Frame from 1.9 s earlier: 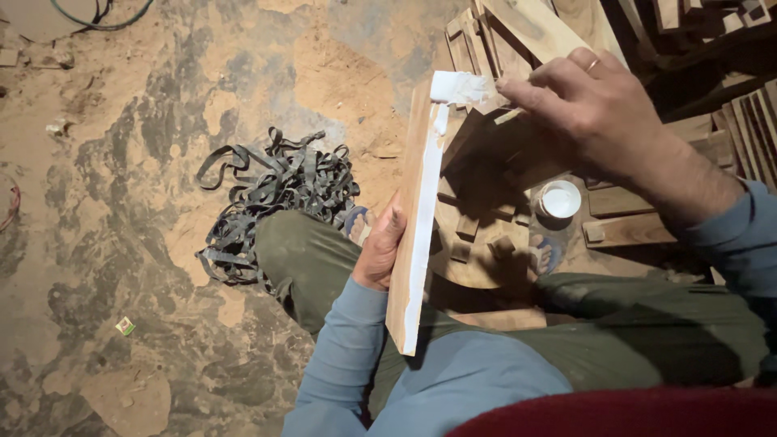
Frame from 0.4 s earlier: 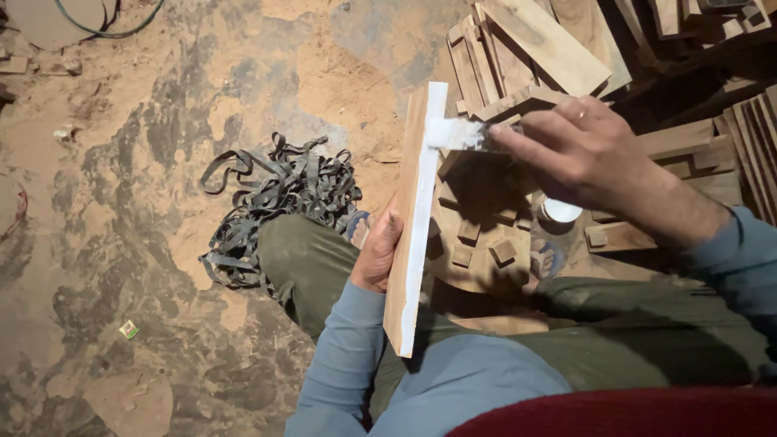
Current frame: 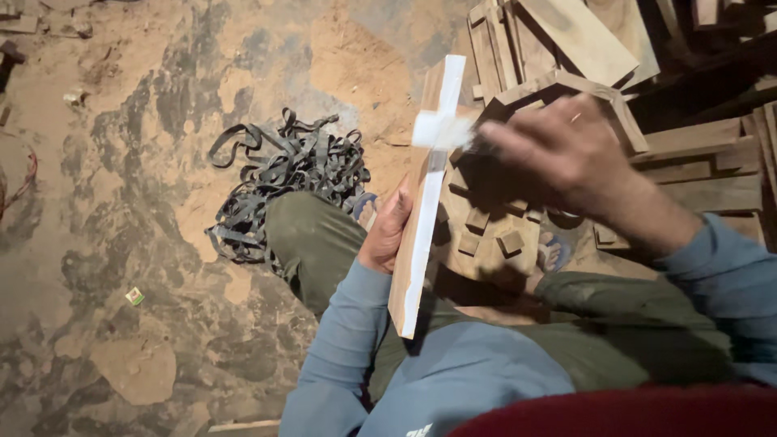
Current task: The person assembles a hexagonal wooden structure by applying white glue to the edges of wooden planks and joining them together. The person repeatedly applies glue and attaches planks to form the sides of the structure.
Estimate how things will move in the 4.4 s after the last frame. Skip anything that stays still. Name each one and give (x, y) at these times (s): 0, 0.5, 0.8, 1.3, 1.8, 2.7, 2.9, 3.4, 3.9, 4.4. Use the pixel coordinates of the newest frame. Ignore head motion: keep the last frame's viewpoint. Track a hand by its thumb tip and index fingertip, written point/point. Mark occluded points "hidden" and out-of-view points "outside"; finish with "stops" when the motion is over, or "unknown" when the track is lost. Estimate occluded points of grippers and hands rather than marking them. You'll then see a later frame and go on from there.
tapered wooden plank: (425, 197) (419, 176) stops
flat metal glue spreader: (452, 132) (466, 179) (437, 248) (477, 271) (469, 297) (462, 273) (454, 305) (455, 225) (454, 221) (467, 234)
left hand: (403, 191)/(430, 167) (396, 181)/(429, 170) (390, 173)/(424, 172) (399, 175)/(417, 141) (400, 174)/(417, 140) (393, 162)/(419, 150) (393, 164)/(421, 154) (396, 169)/(423, 152) (395, 170)/(419, 149) (397, 166)/(419, 144)
right hand: (509, 152)/(497, 122) (502, 200)/(496, 180) (477, 253)/(459, 237) (526, 274)/(501, 261) (513, 288)/(489, 284) (514, 291)/(495, 274) (505, 294)/(477, 295) (501, 241)/(479, 226) (500, 252)/(482, 227) (519, 266)/(502, 244)

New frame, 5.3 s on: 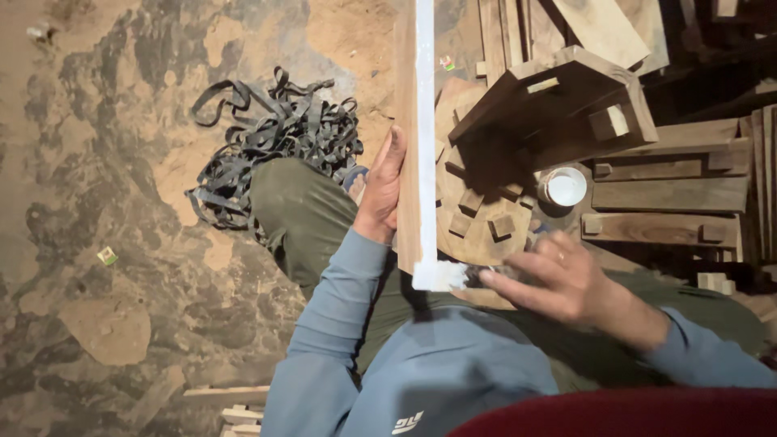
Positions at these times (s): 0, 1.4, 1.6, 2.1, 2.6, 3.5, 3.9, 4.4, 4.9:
tapered wooden plank: (416, 140) (726, 239) (751, 301) (645, 231) (620, 203) (605, 207) (602, 201) (582, 208) (629, 196)
left hand: (393, 131)/(422, 121) (638, 265)/(642, 254) (700, 317)/(696, 307) (487, 105)/(485, 92) (413, 79)/(402, 67) (449, 88)/(437, 60) (447, 89)/(435, 63) (529, 110)/(547, 45) (618, 152)/(690, 128)
right hand: (510, 284)/(488, 273) (614, 279)/(626, 239) (706, 326)/(699, 292) (589, 235)/(600, 233) (573, 213)/(579, 212) (556, 219)/(553, 222) (556, 212)/(551, 221) (529, 236)/(535, 214) (503, 197)/(528, 181)

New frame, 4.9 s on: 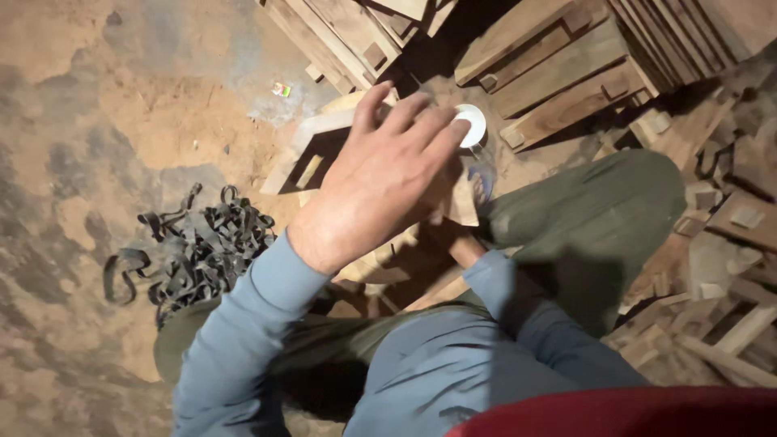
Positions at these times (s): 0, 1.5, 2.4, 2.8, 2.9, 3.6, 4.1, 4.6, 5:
tapered wooden plank: (461, 200) (415, 201) (416, 201) (414, 202) (415, 200) (426, 193) stops
low wooden stool: (439, 294) (439, 294) (439, 294) (439, 294) (439, 294) (439, 294) (439, 294) (432, 299) (420, 333)
left hand: (419, 171)/(459, 116) (451, 247)/(416, 146) (452, 245)/(420, 143) (451, 243)/(417, 143) (452, 240)/(418, 140) (422, 246)/(385, 96) (237, 373)/(231, 375) (390, 369)/(388, 368) (373, 372)/(369, 370)
right hand: (405, 189)/(416, 157) (387, 213)/(402, 169) (387, 213)/(403, 169) (388, 211)/(398, 171) (389, 210)/(397, 171) (420, 228)/(407, 200) (451, 219)/(450, 191) (472, 282)/(473, 272) (462, 315)/(461, 304)

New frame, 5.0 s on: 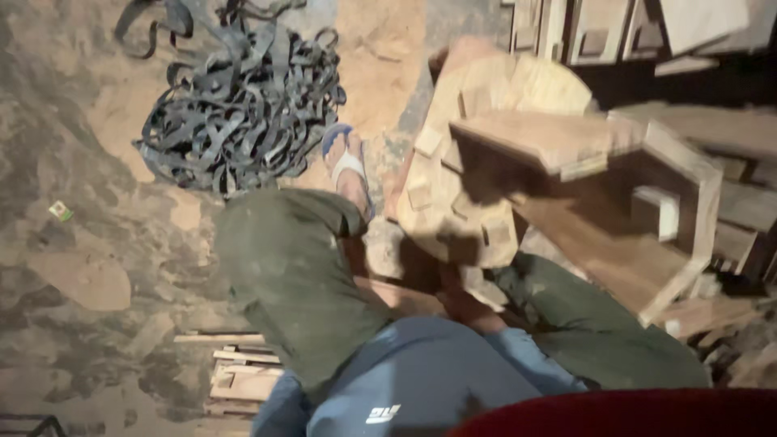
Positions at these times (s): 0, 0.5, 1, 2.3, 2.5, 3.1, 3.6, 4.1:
tapered wooden plank: (607, 257) (607, 257) (607, 257) (598, 185) (616, 190) (624, 178) (658, 219) (661, 221)
partly built polygonal wooden structure on round base: (534, 176) (534, 176) (534, 176) (532, 161) (542, 174) (542, 168) (598, 260) (593, 254)
low wooden stool: (407, 300) (423, 316) stops
left hand: (336, 296)/(332, 291) (271, 263)/(265, 257) (385, 66)/(377, 57) (440, 83)/(464, 87) (437, 97)/(459, 101) (413, 98)/(404, 79) (670, 186)/(731, 141) (666, 163)/(694, 138)
right hand: (445, 307)/(447, 296) (442, 296)/(448, 284) (532, 246)/(517, 228) (538, 236)/(535, 220) (553, 239)/(550, 221) (569, 243)/(568, 232) (643, 250)/(718, 224) (656, 233)/(698, 210)

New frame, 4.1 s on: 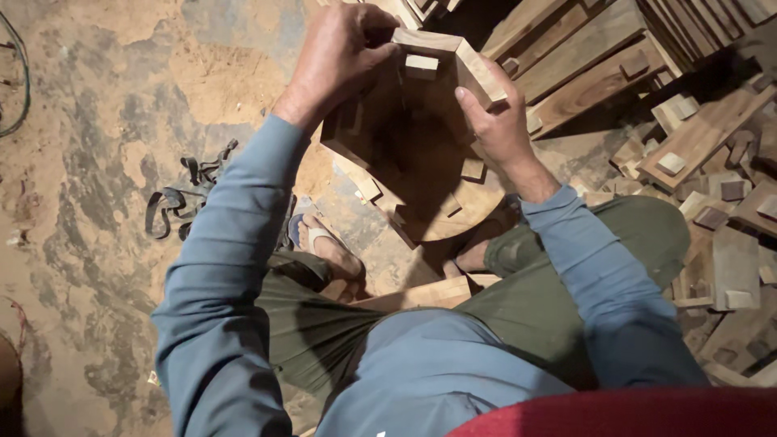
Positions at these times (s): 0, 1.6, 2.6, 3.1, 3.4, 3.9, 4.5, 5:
wooden plank with two small blocks: hidden (592, 92) (271, 253) (215, 254) (225, 250) (244, 239) (280, 226) (309, 214)
left hand: (393, 47)/(390, 22) (306, 247)/(293, 245) (309, 252)/(311, 248) (198, 256)/(231, 255) (207, 253)/(237, 243) (230, 241)/(242, 223) (258, 222)/(286, 211) (277, 208)/(301, 194)
right hand: (458, 92)/(469, 56) (588, 77)/(603, 73) (596, 92)/(592, 96) (494, 98)/(499, 103) (482, 119)/(489, 126) (502, 120)/(500, 117) (493, 110)/(497, 123) (614, 65)/(602, 51)

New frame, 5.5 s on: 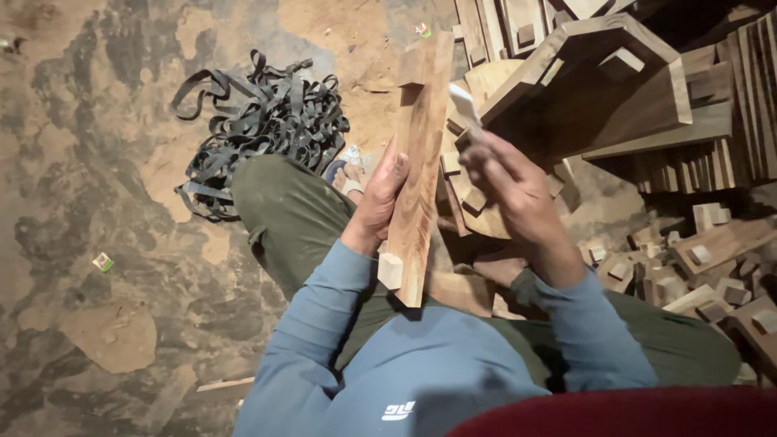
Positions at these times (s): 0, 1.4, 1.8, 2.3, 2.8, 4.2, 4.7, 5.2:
wooden plank with two small blocks: (418, 170) (410, 166) (408, 169) (407, 166) (416, 171) (420, 185) stops
flat metal glue spreader: (466, 112) (450, 197) (443, 252) (447, 271) (441, 248) (484, 121) (560, 47) (512, 95)
left hand: (402, 153)/(418, 121) (398, 147)/(409, 118) (392, 144)/(403, 118) (389, 138)/(404, 116) (401, 149)/(413, 120) (407, 175)/(423, 135) stops
right hand: (488, 166)/(477, 135) (502, 223)/(481, 201) (494, 278)/(469, 252) (503, 281)/(477, 270) (491, 248)/(469, 241) (533, 137)/(517, 134) (620, 69)/(602, 63) (567, 118)/(555, 104)

